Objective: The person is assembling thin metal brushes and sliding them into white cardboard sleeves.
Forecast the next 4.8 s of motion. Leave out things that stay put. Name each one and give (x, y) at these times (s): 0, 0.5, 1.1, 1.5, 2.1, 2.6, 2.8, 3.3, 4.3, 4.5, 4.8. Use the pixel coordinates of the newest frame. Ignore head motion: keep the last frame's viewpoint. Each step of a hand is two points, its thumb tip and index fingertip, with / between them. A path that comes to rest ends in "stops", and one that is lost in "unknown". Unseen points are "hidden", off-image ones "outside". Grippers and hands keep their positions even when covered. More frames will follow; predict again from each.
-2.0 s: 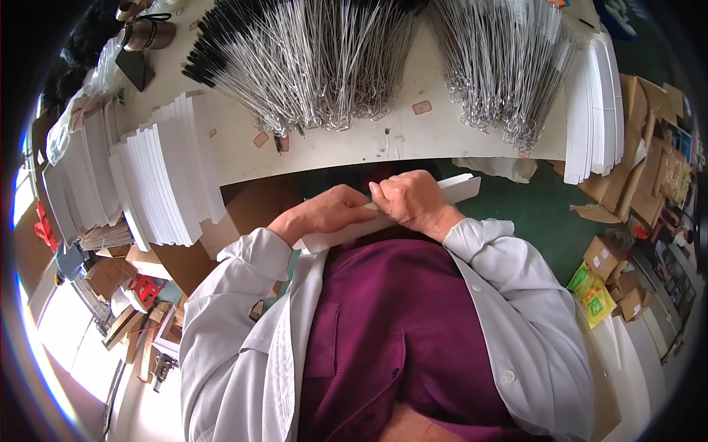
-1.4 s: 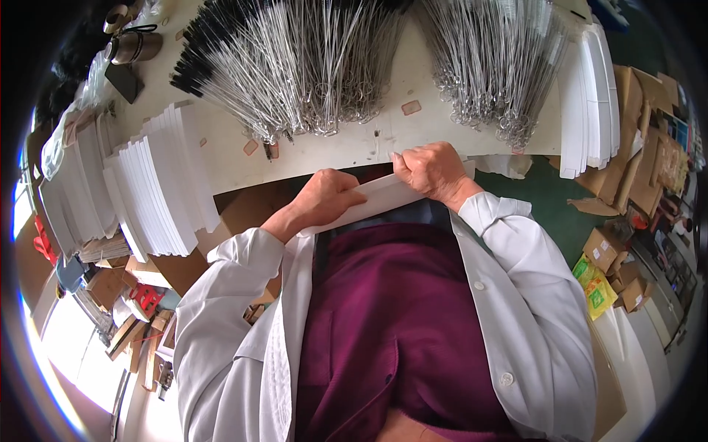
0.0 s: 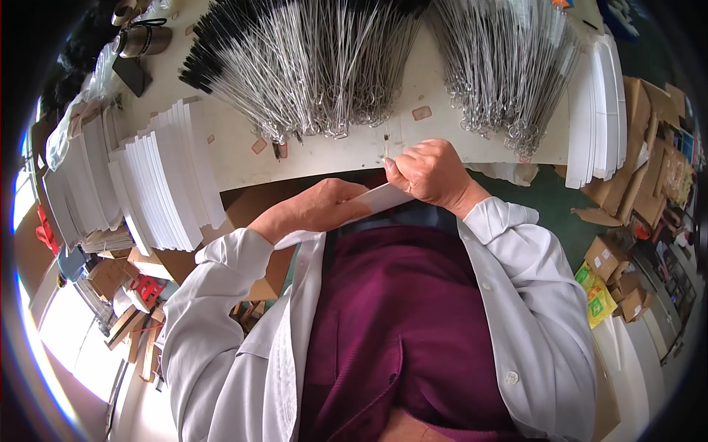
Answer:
white cardboard sleeve: (374, 201) (343, 178) (353, 191) (362, 200) (369, 199) (368, 203) (370, 205) (369, 206) (375, 202) stops
left hand: (369, 209)/(360, 209) (363, 194)/(334, 182) (366, 206)/(341, 176) (380, 210)/(360, 170) (388, 203)/(376, 171) (388, 204)/(366, 168) (390, 204)/(368, 176) (390, 205)/(367, 179) (390, 206)/(372, 179) stops
right hand: (388, 160)/(415, 173) (409, 160)/(419, 144) (402, 182)/(409, 156) (381, 186)/(384, 197) (382, 187)/(396, 158) (378, 189)/(381, 176) (380, 186)/(381, 183) (377, 186)/(380, 185) (383, 179)/(391, 186) stops

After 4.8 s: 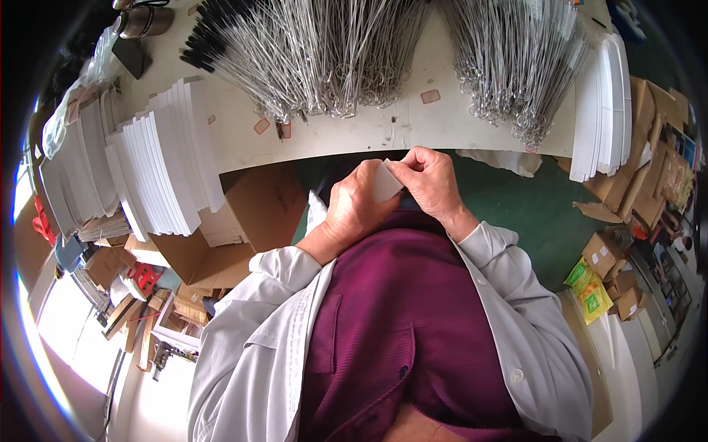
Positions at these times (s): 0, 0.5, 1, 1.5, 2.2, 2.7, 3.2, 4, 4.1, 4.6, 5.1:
white cardboard sleeve: (384, 186) (375, 180) (369, 178) (248, 179) (248, 136) stops
bunch of black-bristled wire brushes: hidden hidden hidden hidden (238, 85) (227, 91) (212, 98) (157, 120) (145, 131) (264, 81) (394, 12)
left hand: (397, 194)/(379, 162) (393, 187)/(373, 159) (387, 184)/(370, 156) (255, 135)/(229, 143) (297, 116)/(288, 116) (289, 128)/(283, 128) (266, 140)/(257, 138) (142, 172)/(137, 175) (100, 188)/(100, 187) (296, 242)/(274, 257) (374, 213)/(380, 219)
right hand: (389, 163)/(397, 171) (381, 186)/(385, 156) (387, 167)/(385, 147) (390, 157)/(385, 154) unknown

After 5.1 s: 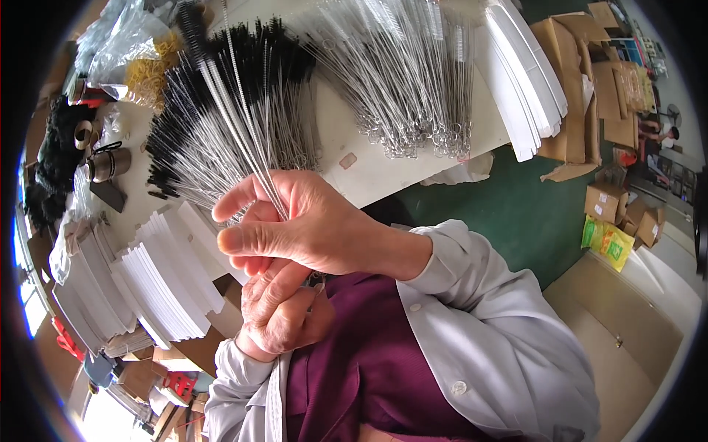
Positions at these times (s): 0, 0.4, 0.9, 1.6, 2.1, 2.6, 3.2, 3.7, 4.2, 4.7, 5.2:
bunch of black-bristled wire brushes: (246, 144) (374, 102) (472, 122) (451, 125) (416, 110) (431, 113) (447, 113) (437, 100) (434, 84) (454, 89) (352, 118)
bunch of white-bristled wire brushes: hidden hidden hidden hidden hidden hidden (381, 79) (392, 84) (371, 100) (363, 217) (323, 222)
left hand: (307, 286)/(304, 291) (356, 243)/(358, 236) (395, 149)/(393, 134) (387, 130)/(387, 124) (404, 123)/(410, 114) (399, 135)/(395, 133) (398, 144)/(393, 142) (412, 156)/(406, 155) (376, 198)/(373, 195) (308, 267)/(296, 272) (321, 297)/(305, 308)
right hand: (228, 209)/(224, 219) (383, 103)/(330, 124) (474, 119)/(448, 124) (450, 130)/(430, 139) (407, 131)/(410, 133) (414, 129)/(412, 133) (445, 107)/(441, 128) (433, 94)/(420, 112) (423, 86)/(413, 105) (447, 91)/(430, 98) (364, 142)/(349, 157)

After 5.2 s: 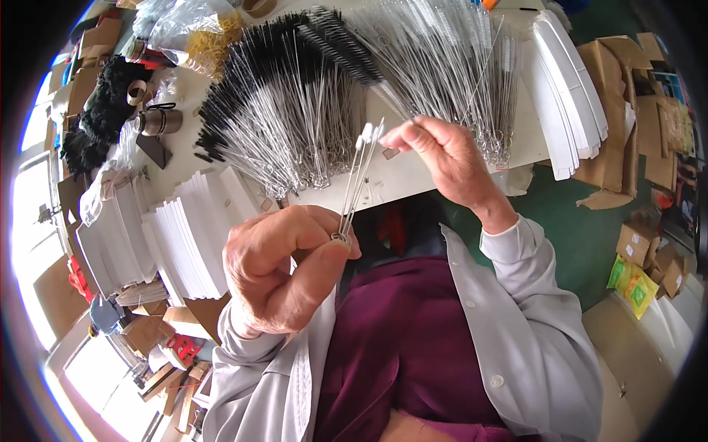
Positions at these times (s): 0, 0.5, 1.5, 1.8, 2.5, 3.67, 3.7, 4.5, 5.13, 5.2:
white cardboard sleeve: (243, 204) (243, 204) (243, 204) (243, 204) (251, 233) (214, 208) (215, 207) (255, 206) (281, 254) (281, 255)
bunch of black-bristled wire brushes: (398, 105) (349, 188) (360, 206) (363, 208) (355, 210) (329, 229) (330, 229) hidden hidden hidden
bunch of white-bristled wire brushes: (357, 180) (341, 215) (357, 209) (358, 208) (349, 210) (337, 234) (338, 234) (342, 222) (346, 213) (344, 216)
left hand: (342, 249)/(325, 259) (270, 191)/(277, 212) (299, 209)/(298, 201) (277, 220)/(252, 215) (261, 235)/(267, 231) (212, 195)/(222, 182) (213, 195)/(223, 182) (298, 219)/(304, 222) (333, 248)/(321, 222) (331, 245)/(317, 222)
right hand: (407, 127)/(391, 141) (364, 204)/(361, 223) (377, 220)/(371, 207) (376, 219)/(366, 201) (369, 217)/(358, 210) (364, 240)/(358, 238) (364, 240)/(358, 238) (337, 218)/(329, 208) (350, 221)/(348, 200) (353, 206)/(360, 189)

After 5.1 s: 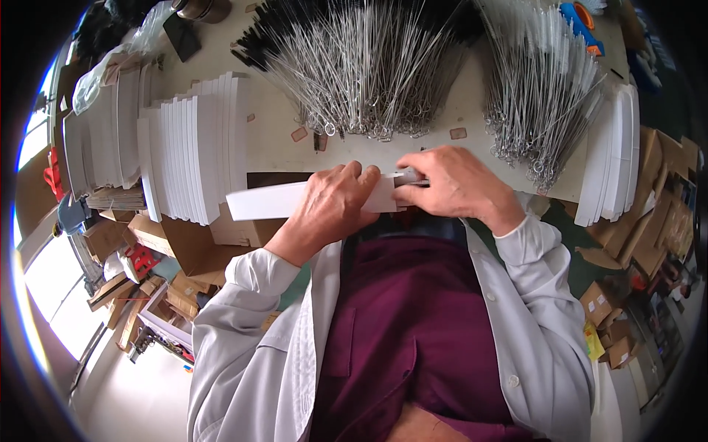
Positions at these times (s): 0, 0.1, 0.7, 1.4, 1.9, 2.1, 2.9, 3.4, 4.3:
white cardboard sleeve: (315, 199) (316, 200) (337, 200) (354, 206) (372, 201) (383, 198) (391, 204) stops
left hand: (369, 207)/(369, 176) (367, 204)/(366, 176) (379, 194)/(369, 168) (398, 205)/(379, 181) (404, 207)/(383, 179) (414, 209)/(393, 163) (410, 212)/(397, 178) (407, 210)/(390, 178) (404, 214)/(390, 182)
right hand: (405, 188)/(408, 165) (417, 175)/(425, 158) (436, 148)/(422, 150) (403, 172)/(410, 165) (413, 183)/(408, 173) (421, 192)/(408, 182) (412, 192)/(410, 185) (404, 189)/(406, 190) (402, 200)/(403, 185)

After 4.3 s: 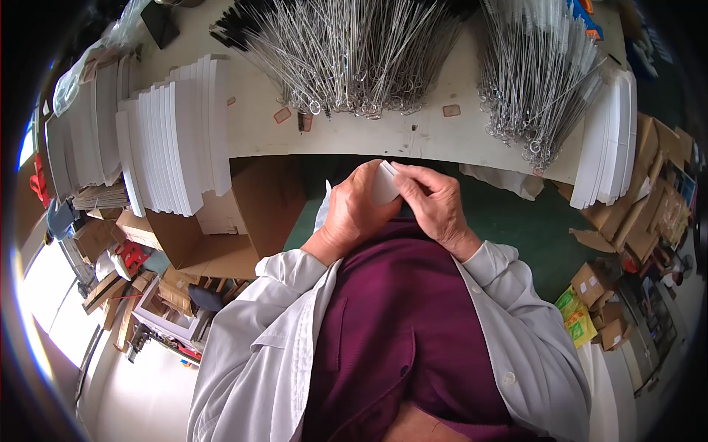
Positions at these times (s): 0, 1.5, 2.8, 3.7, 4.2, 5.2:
white cardboard sleeve: (382, 188) (129, 169) (136, 156) stops
flat white cardboard sleeve: (617, 138) (617, 138) (617, 138) (617, 138) (612, 144) (573, 100)
left hand: (396, 195)/(380, 162) (154, 179)/(147, 178) (311, 151)/(312, 138) (407, 173)/(406, 156) (398, 167)/(398, 152) (442, 174)/(456, 150)
right hand: (394, 180)/(394, 164) (375, 162)/(372, 162) (502, 161)/(501, 163) (526, 147)/(537, 140) (567, 185)/(588, 175) (561, 190)/(593, 176)

